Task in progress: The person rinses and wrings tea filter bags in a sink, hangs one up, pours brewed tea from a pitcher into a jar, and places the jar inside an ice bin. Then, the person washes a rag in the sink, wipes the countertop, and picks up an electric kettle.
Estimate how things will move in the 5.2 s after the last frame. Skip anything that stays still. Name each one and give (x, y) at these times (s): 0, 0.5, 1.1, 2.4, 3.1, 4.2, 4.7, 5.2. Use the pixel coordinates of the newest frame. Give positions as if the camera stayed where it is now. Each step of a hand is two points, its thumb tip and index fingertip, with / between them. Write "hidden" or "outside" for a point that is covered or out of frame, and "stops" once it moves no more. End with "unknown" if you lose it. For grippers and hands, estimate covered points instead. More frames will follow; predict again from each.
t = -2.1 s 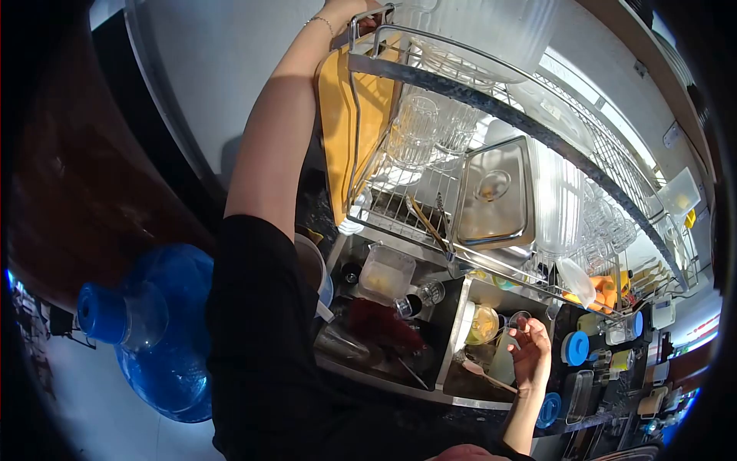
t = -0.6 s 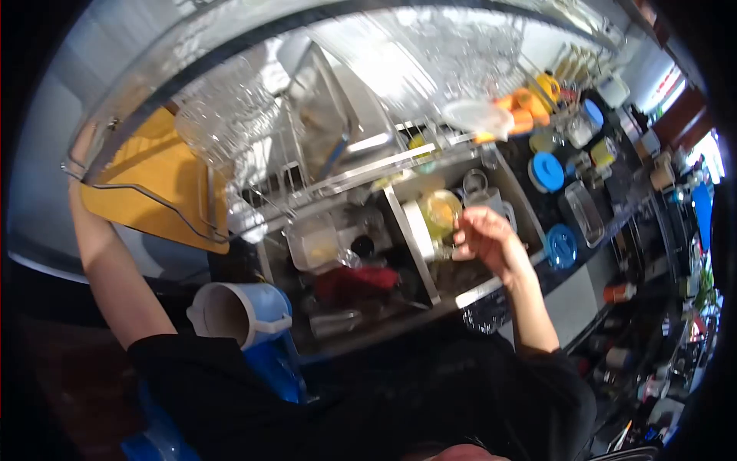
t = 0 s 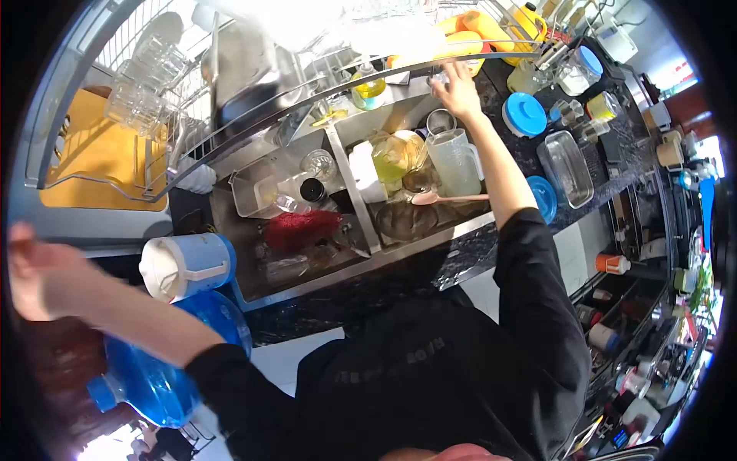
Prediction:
pink silicone spatula: (447, 198) (447, 198) (447, 198) (407, 124) (458, 114) (507, 124) (499, 116) (499, 116)
translucent straight-sided plastic pitcher: (454, 164) (454, 164) (454, 164) (454, 164) (454, 164) (447, 154) (448, 154) (455, 146)
left hand: (37, 246)/(42, 220) (426, 151)/(420, 146) (431, 125)/(431, 124) (403, 114)/(393, 130) (451, 109)/(452, 110) (423, 144)/(425, 144) (422, 152)/(421, 146) (418, 124)/(428, 122)
right hand: (434, 84)/(444, 64) (450, 60)/(451, 51) (445, 123)/(439, 116) (432, 120)/(428, 119) (486, 77)/(489, 87) (529, 168)/(521, 150) (488, 149)/(473, 118) (475, 156)/(473, 147)

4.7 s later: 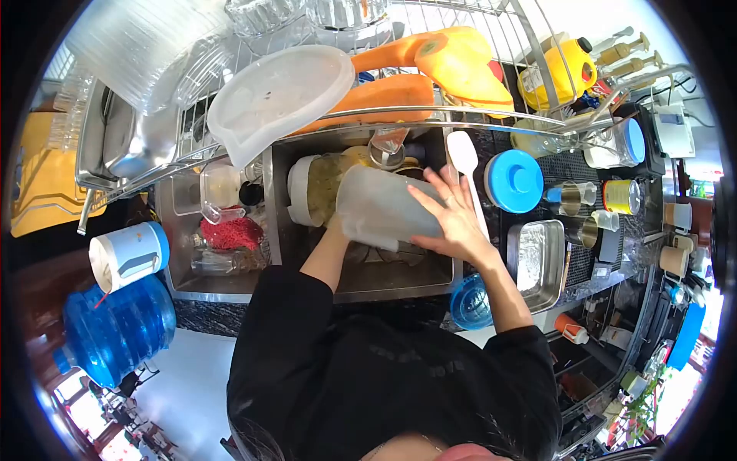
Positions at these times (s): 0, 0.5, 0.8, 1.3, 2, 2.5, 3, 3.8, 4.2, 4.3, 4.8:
translucent straight-sided plastic pitcher: (387, 209) (397, 200) (391, 184) (388, 180) (369, 181) (390, 172) (363, 206) (387, 188) (380, 194) (376, 198) (342, 211)
left hand: (369, 188)/(373, 178) (366, 159)/(383, 155) (382, 158)/(374, 133) (403, 197)/(365, 140) (408, 204)/(381, 150) (401, 195)/(381, 137) (347, 180)/(371, 173) (354, 150)/(369, 169) (354, 170)/(353, 177) (345, 179)/(348, 179) (328, 211)/(339, 198)
right hand: (427, 230)/(418, 188) (416, 226)/(425, 206) (443, 186)/(440, 170) (437, 167)/(433, 152) (368, 189)/(368, 185) (390, 177)/(389, 175) (386, 148)/(381, 150) (392, 180)/(404, 180) (420, 128)/(430, 107) (412, 118)/(418, 98) (446, 163)/(448, 141)

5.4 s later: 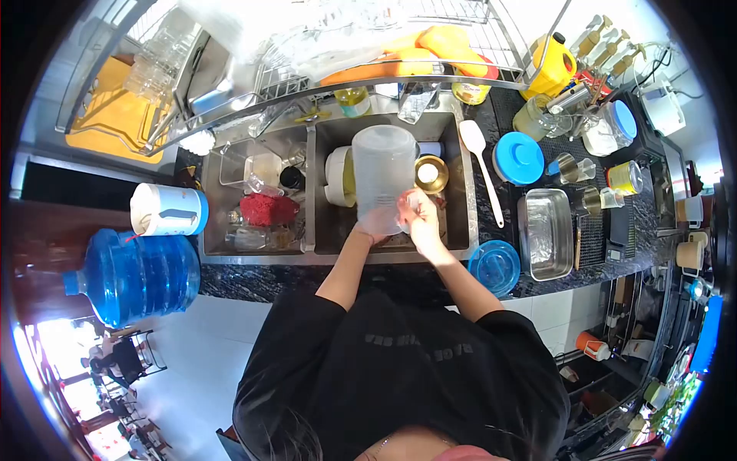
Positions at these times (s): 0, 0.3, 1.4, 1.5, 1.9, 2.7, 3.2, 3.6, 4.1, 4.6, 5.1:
translucent straight-sided plastic pitcher: (385, 177) (380, 165) (345, 170) (380, 186) (583, 259) (665, 236) (647, 207) stops
clear measuring jug with spout: hidden hidden hidden (690, 213) (690, 213) (690, 213) (690, 213) (690, 213) (694, 209) (709, 210) (704, 202)
steel sliding ice bin lid: hidden hidden hidden hidden hidden (676, 178) (676, 178) (676, 178) (673, 183) (668, 184) (659, 186)
left hand: (376, 200)/(390, 199) (324, 192)/(343, 187) (285, 217)/(270, 199) (302, 213)/(284, 191) (445, 237)/(436, 207) (633, 255)/(646, 237) (673, 247)/(680, 240) (690, 232)/(693, 222) (671, 215)/(677, 209) (667, 217)/(673, 208) (665, 227)/(663, 208)
right hand: (400, 203)/(403, 200) (396, 204)/(402, 216) (367, 219)/(369, 230) (386, 223)/(388, 235) (579, 313)/(568, 321) (668, 259)/(663, 266) (666, 230)/(666, 229) (705, 207)/(709, 206) (703, 216)/(700, 214) unknown

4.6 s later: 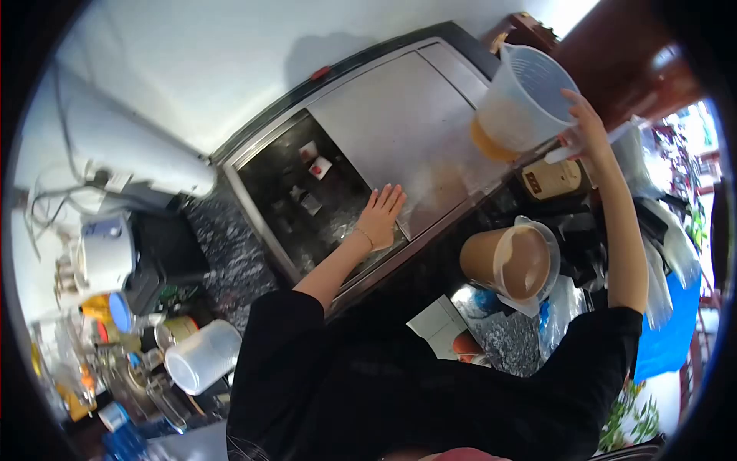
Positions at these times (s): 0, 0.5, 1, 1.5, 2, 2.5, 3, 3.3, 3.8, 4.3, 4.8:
clear measuring jug with spout: (522, 106) (415, 163) (288, 276) (229, 363) (238, 336) (235, 342) stops
steel sliding ice bin lid: (391, 138) (337, 189) (312, 175) stops
large clear ribbed plastic jar: (69, 373) (69, 373) (69, 373) (69, 373) (69, 373) (69, 373) (70, 375) (70, 373) (72, 386) (111, 432) (150, 429)
white round jar lid: hidden hidden hidden hidden hidden hidden hidden hidden (94, 418) (157, 431) (256, 392)
left hand: (390, 224)/(401, 194) (349, 282)/(327, 250) (358, 317)/(283, 274) (281, 361)/(236, 353) (185, 444)/(176, 439) (115, 436)/(107, 436) (74, 387)/(72, 395) (70, 383)/(72, 390) (69, 403)/(68, 392) (117, 451)/(112, 437) (166, 458)/(157, 444)
right hand: (574, 113)/(562, 94) (502, 130)/(475, 106) (341, 241)/(313, 207) (258, 329)/(243, 301) (287, 287)/(294, 263) (152, 436)/(138, 432) unknown

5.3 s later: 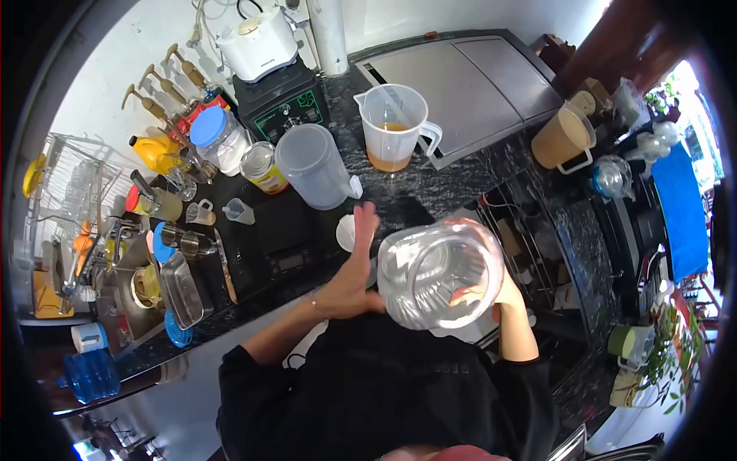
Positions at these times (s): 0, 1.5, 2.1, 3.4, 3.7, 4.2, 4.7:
clear measuring jug with spout: (393, 126) (493, 72) (505, 79) (447, 80) (441, 78) (431, 78) (414, 73)
large clear ribbed plastic jar: (440, 274) (413, 162) stops
white round jar lid: (349, 233) (349, 233) (349, 233) (356, 231) (358, 234) (370, 218) (368, 207)
left hand: (405, 295)/(377, 216) (420, 117)/(365, 68) (463, 75)/(445, 26) (372, 242)/(340, 209) (376, 243)/(337, 210) (388, 227)/(341, 191) (388, 216)/(338, 183)
right hand: (449, 299)/(459, 218) (537, 64)/(538, 82) (543, 75)/(549, 90) (477, 56)/(502, 62) (470, 53)/(499, 57) (460, 55)/(488, 51) (437, 63)/(466, 46)

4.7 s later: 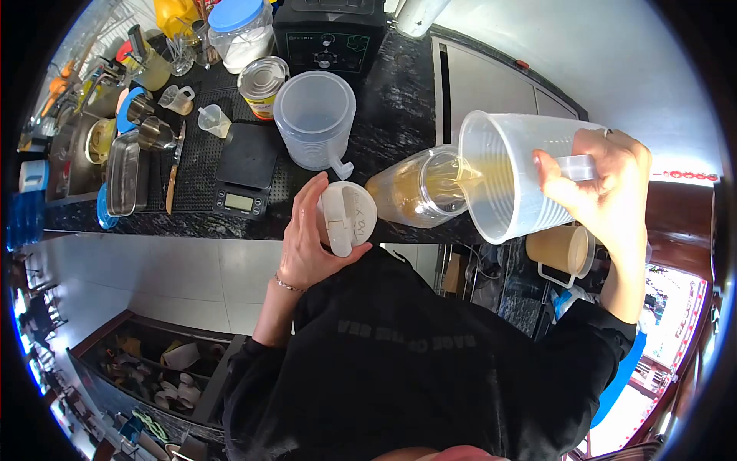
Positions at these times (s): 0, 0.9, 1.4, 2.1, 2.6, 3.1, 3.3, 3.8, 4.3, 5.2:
clear measuring jug with spout: (524, 175) (548, 173) (427, 88) (418, 85) stops
white round jar lid: (346, 217) (457, 181) (468, 185) (459, 185) (455, 191) (453, 182) (456, 182) (455, 184) (456, 181) (486, 187)
left hand: (360, 240)/(329, 181) (452, 216)/(452, 141) (449, 218)/(472, 155) (436, 227)/(421, 146) (433, 225)/(423, 145) (428, 230)/(406, 151) (426, 225)/(405, 150) (428, 225)/(409, 151) (422, 222)/(414, 140) (439, 224)/(445, 156)
right hand: (545, 159)/(587, 175) (590, 139)/(589, 160) (470, 107)/(455, 112) (466, 216)/(452, 162) (481, 209)/(444, 178) (460, 205)/(457, 168) (472, 180)/(485, 138) (475, 197)/(465, 152) (487, 186)/(461, 160) (451, 193)/(494, 187)

